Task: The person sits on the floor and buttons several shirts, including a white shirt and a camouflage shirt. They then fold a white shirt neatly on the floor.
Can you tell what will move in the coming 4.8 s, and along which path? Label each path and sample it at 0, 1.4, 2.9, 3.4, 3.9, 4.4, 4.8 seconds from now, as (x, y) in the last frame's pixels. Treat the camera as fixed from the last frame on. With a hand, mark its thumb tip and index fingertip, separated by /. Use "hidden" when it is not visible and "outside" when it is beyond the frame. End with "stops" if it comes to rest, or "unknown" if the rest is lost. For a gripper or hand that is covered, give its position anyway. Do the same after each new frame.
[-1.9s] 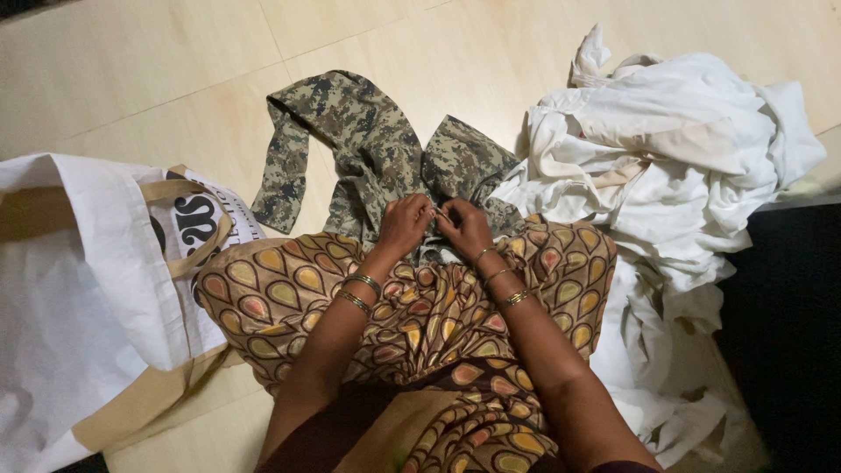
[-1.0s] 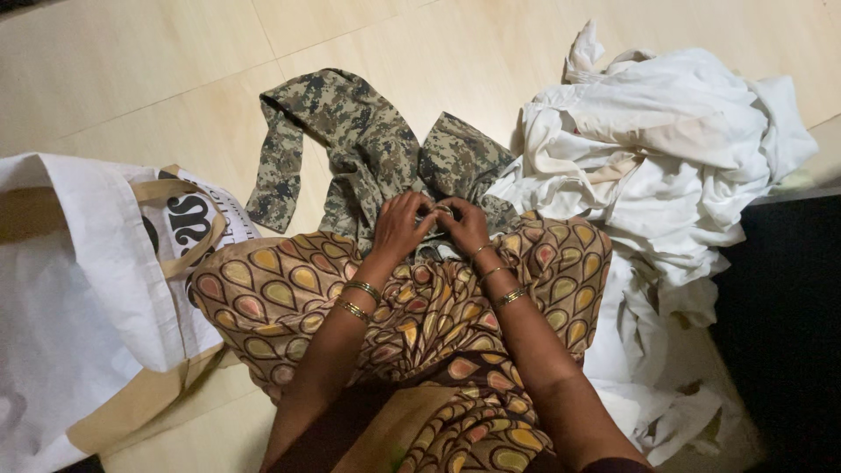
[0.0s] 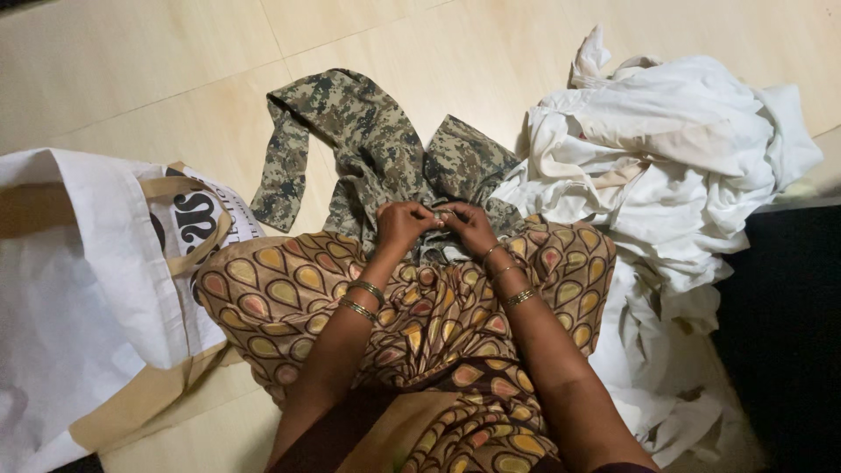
left hand: (439, 220)/(428, 220) (433, 206)/(427, 197) (426, 215)/(429, 207) (437, 214)/(433, 201) stops

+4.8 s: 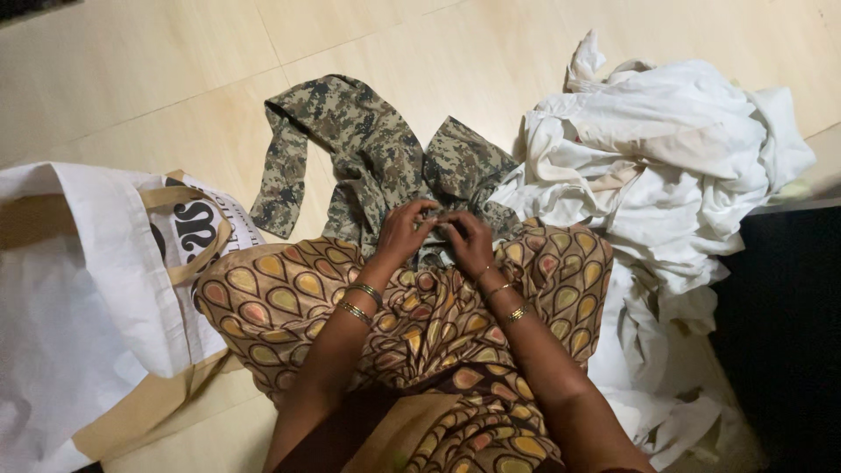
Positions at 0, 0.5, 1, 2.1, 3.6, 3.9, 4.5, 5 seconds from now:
camouflage shirt: (390, 166) (452, 182) (807, 112) (664, 137) stops
white collared shirt: (657, 419) (657, 419) (657, 419) (657, 419) (421, 218) (467, 222) outside (401, 33)
left hand: (433, 220)/(434, 210) (536, 250)/(551, 243) (544, 245)/(559, 211) (480, 266)/(486, 247) (401, 238)/(414, 208) (398, 229)/(406, 196) outside outside
right hand: (447, 225)/(445, 221) (468, 227)/(485, 204) outside (631, 415)/(700, 441) (500, 195)/(498, 170) (631, 108)/(608, 97) outside outside

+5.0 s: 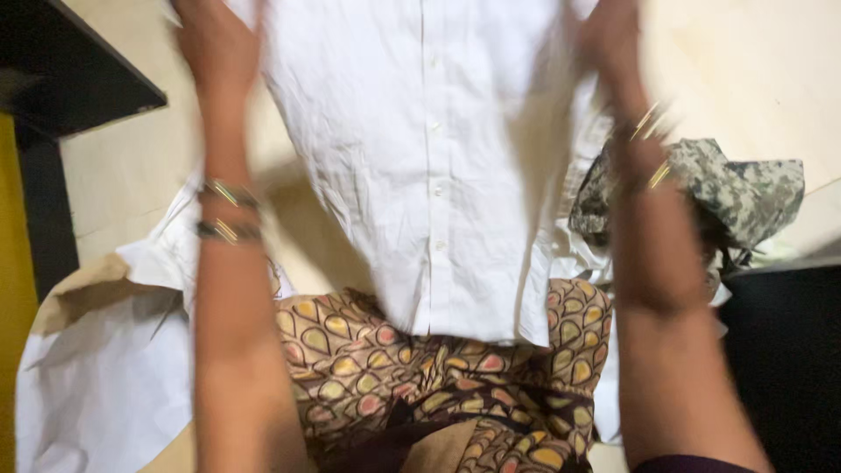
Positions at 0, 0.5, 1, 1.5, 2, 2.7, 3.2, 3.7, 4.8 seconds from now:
white collared shirt: (427, 145) (411, 164) (420, 196) (422, 187) (418, 183) (422, 195) (420, 193) (421, 199) (421, 209)
left hand: (262, 20)/(190, 0) (419, 303)/(414, 278) (421, 336)/(421, 330) (438, 282)/(427, 276) (433, 279)/(423, 276) (445, 285)/(435, 287) (438, 286)/(431, 284) (436, 286)/(433, 284) (439, 292)/(434, 290)
right hand: (556, 36)/outside (470, 281)/(467, 260) (480, 313)/(486, 312) (440, 281)/(437, 273) (440, 279)/(437, 271) (446, 284)/(446, 285) (446, 293)/(439, 289) (440, 294)/(448, 296) (443, 296)/(450, 296)

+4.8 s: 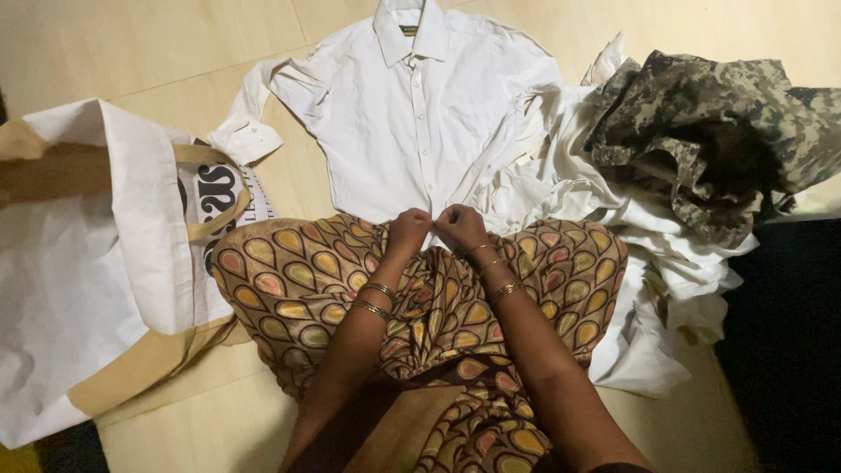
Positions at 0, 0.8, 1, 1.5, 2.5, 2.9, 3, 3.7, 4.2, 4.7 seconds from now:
white collared shirt: (420, 131) (420, 130) (419, 130) (422, 138) (422, 141) (421, 140) (422, 140) (425, 160) stops
left hand: (433, 221)/(428, 220) (438, 224)/(429, 226) (438, 229)/(430, 229) (435, 208)/(427, 210) (433, 206)/(427, 202) (413, 196)/(408, 192) (414, 196)/(408, 190) (448, 235)/(450, 230) (439, 211)/(433, 220) (431, 211)/(424, 210)
right hand: (436, 224)/(443, 225) (443, 222)/(440, 222) (442, 212)/(442, 224) (434, 224)/(439, 222) (444, 212)/(437, 207) (436, 214)/(431, 210) (435, 216)/(431, 211) (448, 213)/(451, 201) (443, 216)/(444, 216) (442, 218)/(441, 210)

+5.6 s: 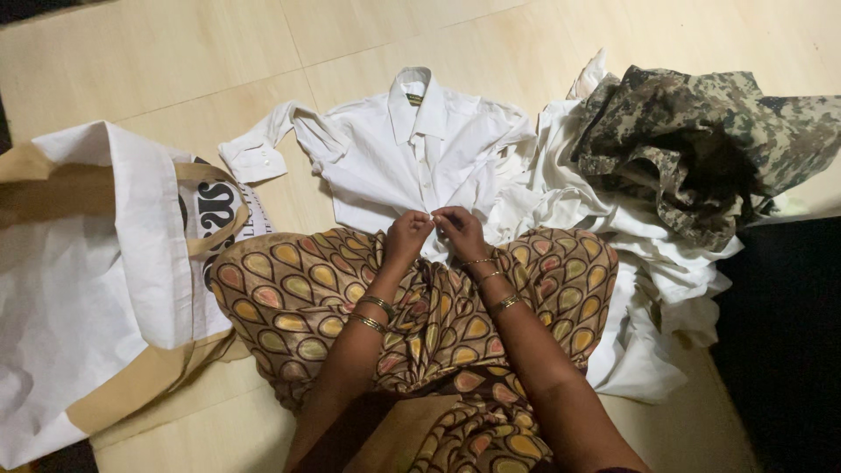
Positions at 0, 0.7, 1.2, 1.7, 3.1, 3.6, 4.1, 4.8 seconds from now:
white collared shirt: (420, 175) (419, 177) (421, 178) (423, 181) (414, 191) stops
right hand: (438, 219)/(436, 216) (436, 226)/(435, 224) (437, 228)/(431, 223) (440, 221)/(439, 233) (432, 229)/(434, 228) (436, 226)/(435, 223) (434, 228)/(430, 225) (432, 229)/(426, 219)

